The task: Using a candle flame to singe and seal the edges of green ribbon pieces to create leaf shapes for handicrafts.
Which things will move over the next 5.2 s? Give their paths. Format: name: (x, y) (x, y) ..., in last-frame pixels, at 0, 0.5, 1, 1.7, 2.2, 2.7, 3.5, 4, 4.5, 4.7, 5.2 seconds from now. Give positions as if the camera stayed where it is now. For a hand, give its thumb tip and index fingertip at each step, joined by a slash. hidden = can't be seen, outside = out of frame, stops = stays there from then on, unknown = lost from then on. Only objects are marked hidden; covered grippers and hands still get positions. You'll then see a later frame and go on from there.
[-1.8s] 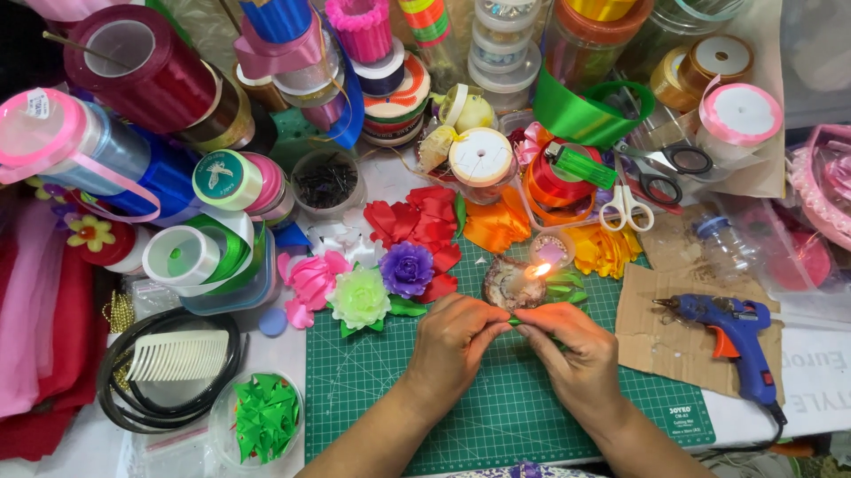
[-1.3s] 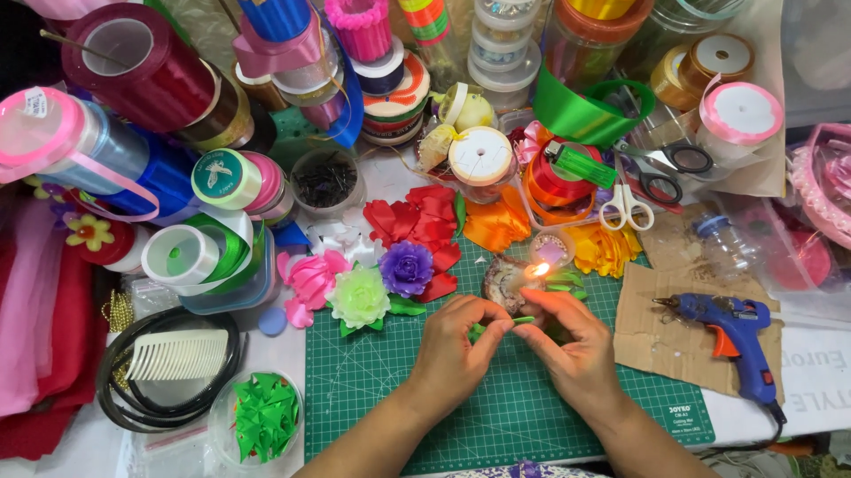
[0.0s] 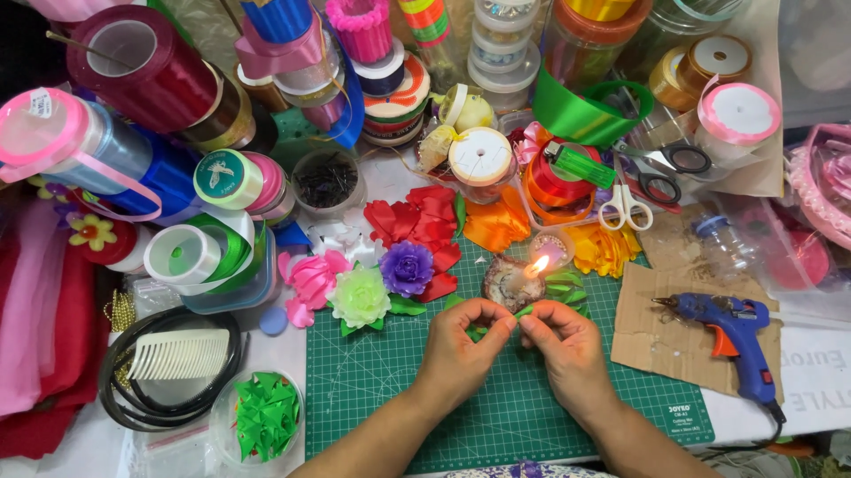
green ribbon leaf: (523, 312) (524, 313) (558, 275) (556, 267) (544, 270) (533, 279) (518, 290) (522, 289) (516, 296) (512, 303) (518, 306)
small bunch of green ribbon pieces: (476, 332) (476, 333) (461, 322) (462, 321) (460, 321) (460, 321) (459, 323) (460, 323) (470, 324) (472, 326) hidden
left hand: (512, 320)/(512, 326) (512, 323)/(513, 329) (498, 306)/(496, 297) (497, 305)/(497, 300) (496, 304)/(498, 298) (495, 304)/(497, 299) (496, 304)/(497, 299) (495, 305)/(497, 300) (510, 318)/(501, 297) (507, 316)/(505, 304) (506, 311)/(507, 303)
right hand: (524, 321)/(523, 325) (525, 322)/(524, 325) (562, 280)/(564, 291) (557, 270)/(561, 285) (551, 272)/(553, 284) (543, 277)/(544, 287) (522, 293)/(523, 305) (526, 290)/(529, 305) (520, 299)/(521, 310) (519, 304)/(518, 315) (538, 308)/(530, 286)

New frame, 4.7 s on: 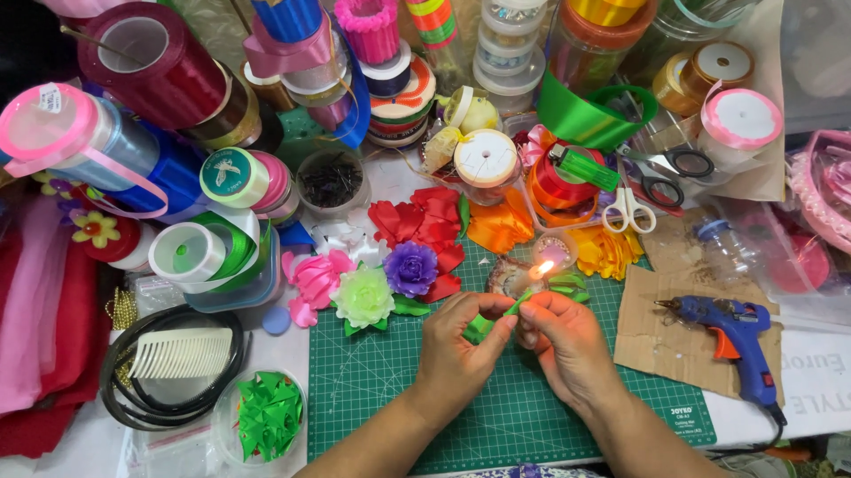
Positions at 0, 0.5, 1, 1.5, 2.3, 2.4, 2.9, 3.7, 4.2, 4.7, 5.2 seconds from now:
green ribbon leaf: (517, 305) (522, 309) (527, 320) (523, 326) (564, 295) (560, 287) hidden hidden hidden hidden hidden
green ribbon leaf: hidden hidden hidden hidden (488, 325) (495, 322) (494, 324) (521, 324) (522, 314) (526, 302) (533, 290)
left hand: (512, 318)/(511, 306) (511, 314)/(511, 305) (514, 322)/(518, 310) (520, 329)/(518, 309) (497, 337)/(486, 320) (494, 338)/(487, 324) (493, 329)/(485, 322) (524, 330)/(509, 299) (516, 320)/(501, 290) (505, 309)/(491, 282) (492, 303)/(481, 276)
right hand: (523, 306)/(523, 317) (542, 311)/(533, 289) (536, 326)/(529, 307) (528, 332)/(525, 330) (576, 308)/(569, 298) (576, 304)/(567, 292) (550, 322)/(551, 317) (526, 333)/(525, 327) (527, 321)/(526, 324) (533, 307)/(528, 311) (541, 294)/(534, 295)

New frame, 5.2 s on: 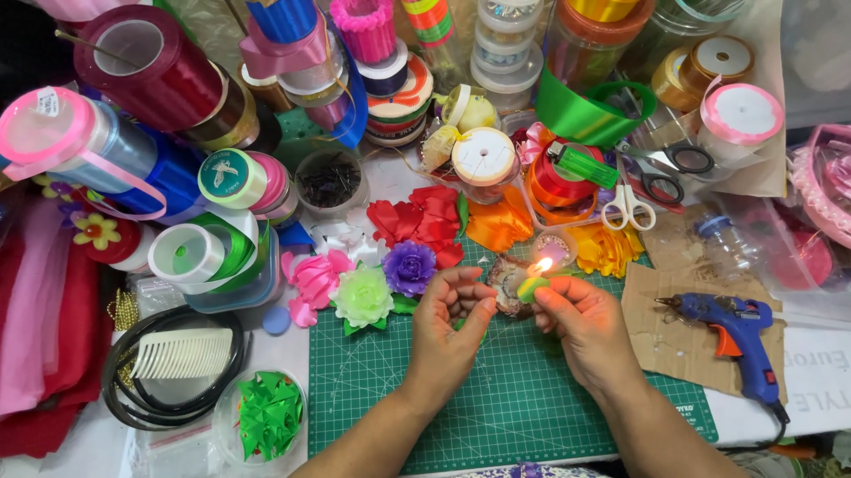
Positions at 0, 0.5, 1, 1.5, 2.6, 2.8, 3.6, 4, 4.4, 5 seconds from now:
green ribbon leaf: (532, 288) (536, 285) (542, 284) (553, 278) (520, 334) (524, 321) (528, 325) (569, 276) (566, 260) (555, 262)
small bunch of green ribbon pieces: (460, 324) (460, 322) (460, 322) (460, 322) (477, 334) (478, 333) (480, 337) (472, 331) stops
left hand: (491, 302)/(480, 274) (490, 300)/(481, 275) (491, 301)/(481, 274) (490, 300)/(481, 274) (517, 321)/(504, 287) (521, 324)/(504, 286) (520, 334)/(516, 294) (509, 315)/(502, 281) stops
right hand: (540, 292)/(534, 293) (544, 290)/(537, 287) (548, 288)/(542, 285) (559, 283)/(556, 282) (515, 346)/(516, 346) (528, 332)/(530, 336) (527, 334)/(532, 344) (570, 284)/(571, 288) (563, 268)/(567, 271) (558, 271)/(559, 275)

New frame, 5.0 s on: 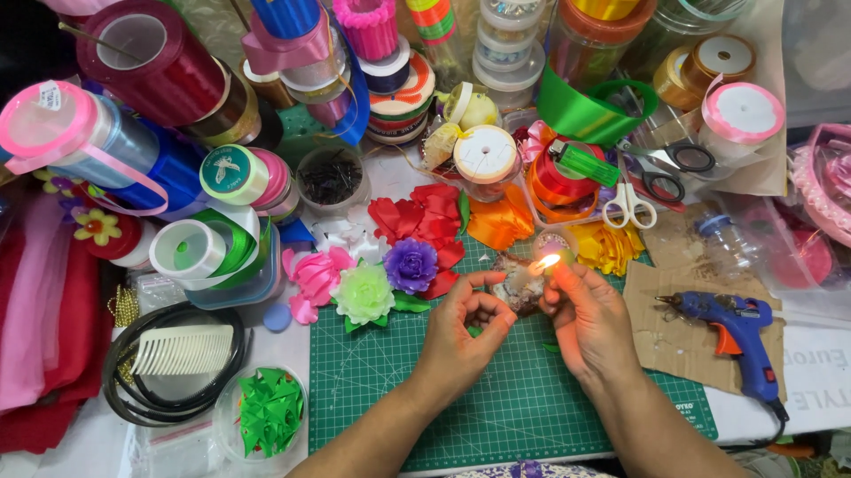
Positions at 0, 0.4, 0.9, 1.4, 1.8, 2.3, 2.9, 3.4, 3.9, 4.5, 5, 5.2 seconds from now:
green ribbon leaf: (556, 260) (555, 264) (552, 271) (547, 278) (533, 286) (512, 306) (513, 312) (521, 310) (517, 311) (518, 314) (524, 315) (525, 315)
left hand: (512, 314)/(505, 280) (511, 313)/(505, 282) (511, 313)/(504, 279) (511, 313)/(505, 284) (511, 313)/(504, 278) (508, 312)/(498, 274) (507, 314)/(501, 277) (515, 315)/(505, 285) (519, 319)/(517, 299) (518, 319)/(517, 307) stops
right hand: (558, 269)/(559, 273) (557, 273)/(557, 272) (553, 280)/(554, 284) (547, 287)/(547, 291) (535, 292)/(532, 299) (507, 316)/(507, 322) (520, 321)/(524, 303) stops

